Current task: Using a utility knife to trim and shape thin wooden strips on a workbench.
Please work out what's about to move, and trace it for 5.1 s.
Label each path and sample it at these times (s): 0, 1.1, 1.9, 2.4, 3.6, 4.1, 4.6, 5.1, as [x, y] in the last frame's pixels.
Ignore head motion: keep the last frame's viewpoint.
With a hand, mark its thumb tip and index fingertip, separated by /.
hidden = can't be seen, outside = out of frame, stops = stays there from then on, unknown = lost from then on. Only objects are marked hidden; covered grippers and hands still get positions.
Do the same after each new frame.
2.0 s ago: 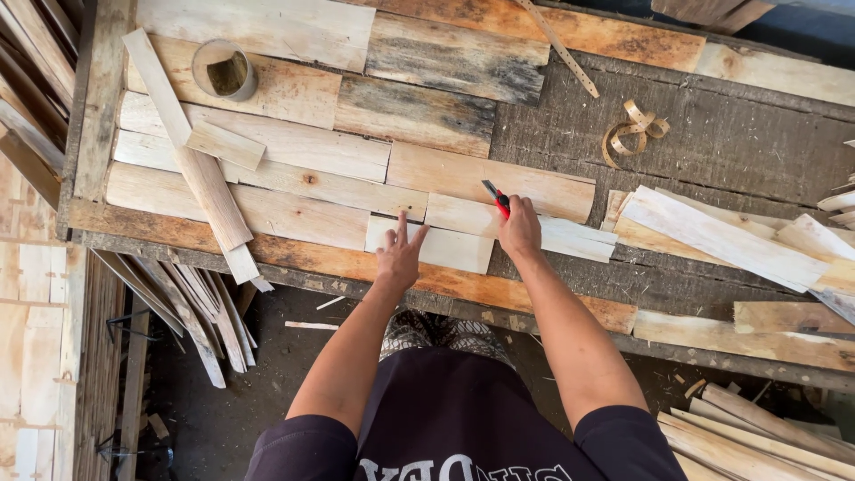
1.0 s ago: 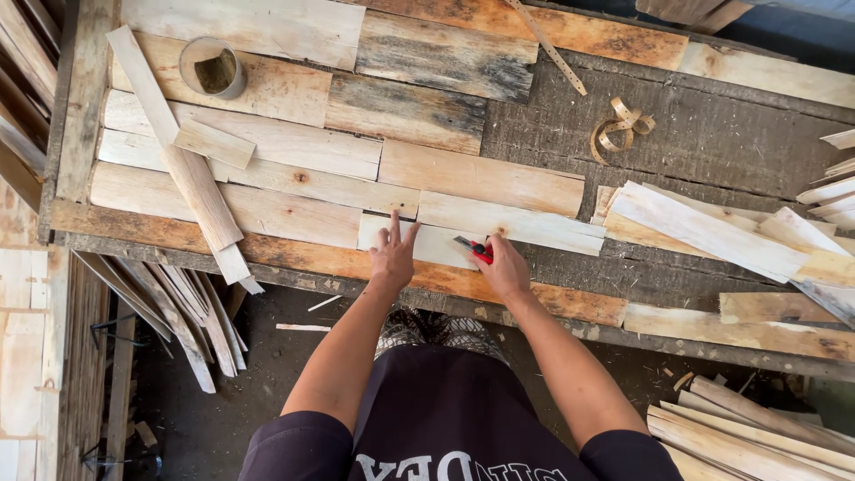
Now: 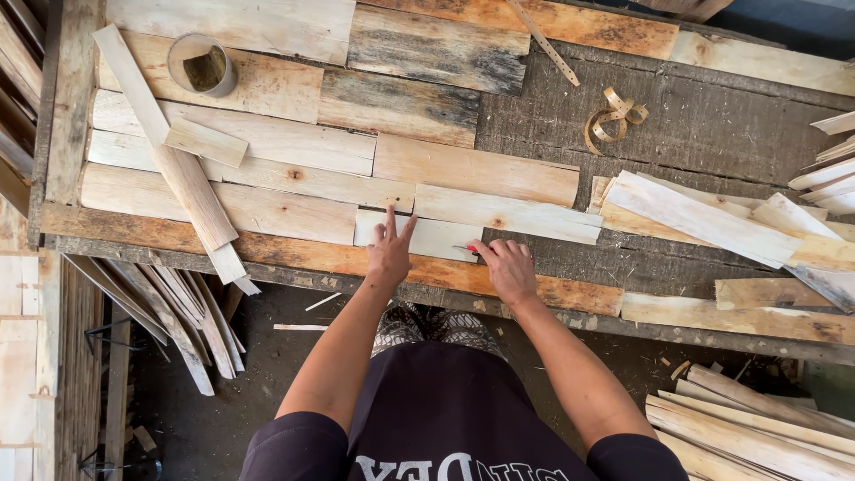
red utility knife: [476, 249] [475, 248] [481, 240] [473, 196] [472, 202] [492, 196] [489, 199] [496, 202]
left hand: [408, 268]/[413, 213] [412, 271]/[412, 220] [413, 269]/[408, 216] [413, 269]/[405, 215] [413, 270]/[407, 214] [414, 269]/[407, 213] [414, 269]/[407, 214] [426, 252]/[439, 217]
right hand: [496, 259]/[474, 240] [484, 257]/[477, 239] [487, 253]/[484, 233] [462, 217]/[475, 188] [458, 216]/[477, 195] [476, 212]/[496, 199] [473, 215]/[494, 200] [479, 214]/[503, 205]

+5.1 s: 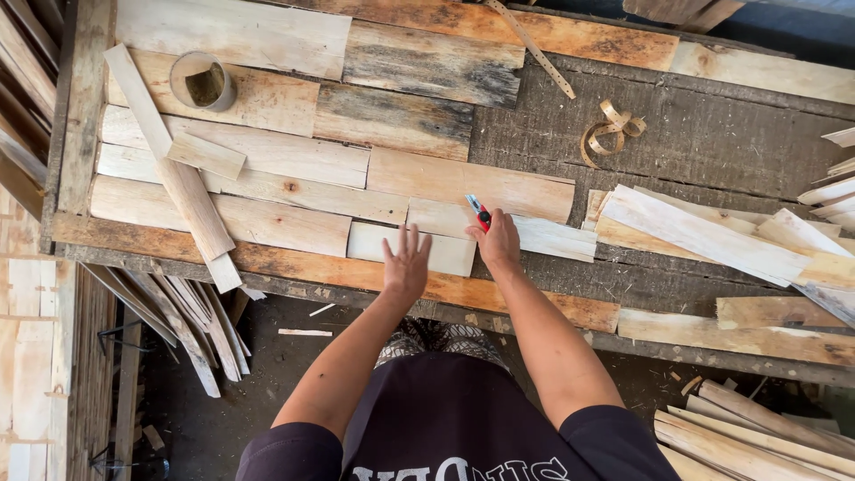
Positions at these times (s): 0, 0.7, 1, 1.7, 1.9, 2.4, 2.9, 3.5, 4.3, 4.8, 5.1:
bunch of pale veneer offcuts: [178, 174] [178, 174] [178, 174] [178, 174] [178, 174] [178, 174] [178, 174] [190, 181] [211, 187] [200, 178] [259, 170]
left hand: [412, 267]/[425, 232] [452, 280]/[454, 238] [449, 277]/[446, 236] [450, 275]/[448, 236] [450, 276]/[446, 234] [442, 259]/[433, 230] [296, 210]/[294, 212] [187, 193]/[157, 192] [196, 185]/[191, 192] [185, 187]/[180, 188] [250, 198]/[267, 188]
right hand: [465, 230]/[489, 221] [466, 231]/[488, 223] [467, 231]/[488, 224] [478, 230]/[492, 218] [479, 233]/[491, 218] [473, 238]/[485, 218] [366, 195]/[368, 180] [215, 176]/[212, 144] [224, 178]/[226, 154] [214, 186]/[221, 189] [278, 188]/[271, 170]

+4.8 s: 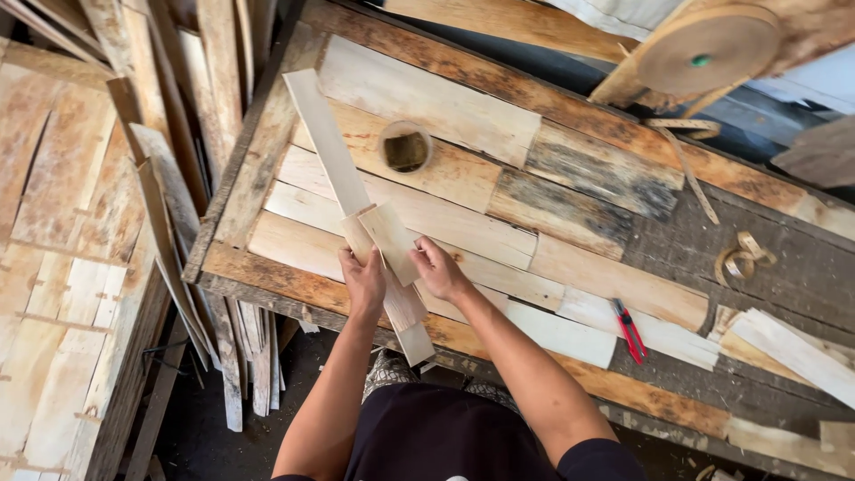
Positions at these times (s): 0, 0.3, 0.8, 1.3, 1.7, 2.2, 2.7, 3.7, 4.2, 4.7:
bunch of pale veneer offcuts: [374, 234] [438, 237] [564, 306] [597, 327] [618, 331] [681, 336] [707, 326] [712, 325] [787, 365] [822, 372]
left hand: [377, 246]/[364, 244] [440, 268]/[447, 257] [586, 325]/[582, 335] [614, 342]/[607, 347] [635, 346]/[631, 356] [698, 347]/[694, 350] [678, 313]/[670, 316] [677, 302]/[655, 316] [714, 319]/[696, 304] [739, 322]/[725, 318]
right hand: [411, 252]/[413, 254] [486, 268]/[480, 249] [621, 349]/[629, 315] [637, 380]/[658, 359] [653, 380]/[681, 356] [733, 384]/[755, 362] [754, 358]/[778, 340] [735, 343]/[754, 310] [824, 372]/[842, 360] [789, 309]/[786, 296]

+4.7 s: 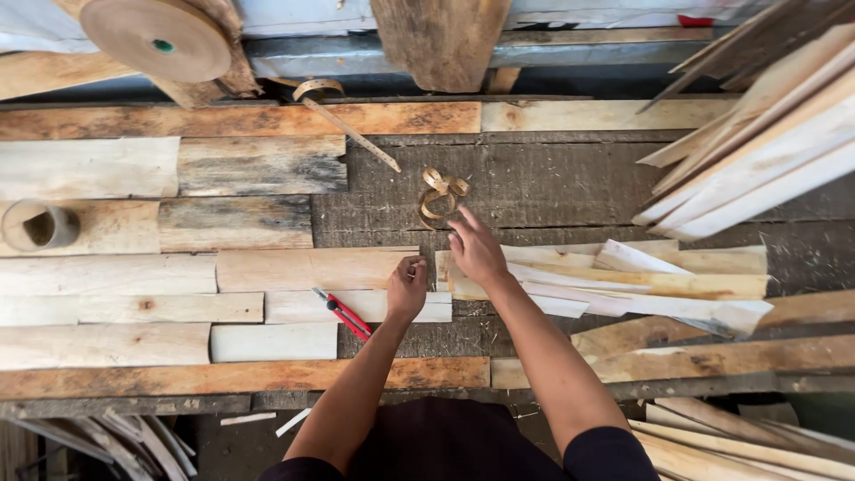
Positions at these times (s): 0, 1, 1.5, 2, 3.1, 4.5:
curled piece of brown paper tape: [442, 196] [356, 282] [263, 301] [241, 296] [227, 275] [131, 304]
left hand: [423, 262]/[422, 260] [340, 283]/[357, 288] [232, 319]/[249, 331] [219, 321]/[229, 338] [171, 300]/[178, 273] [74, 288]/[86, 287]
right hand: [450, 236]/[452, 222] [366, 296]/[371, 287] [242, 311]/[238, 308] [205, 319]/[219, 285] [209, 269]/[200, 269] [112, 285]/[118, 282]

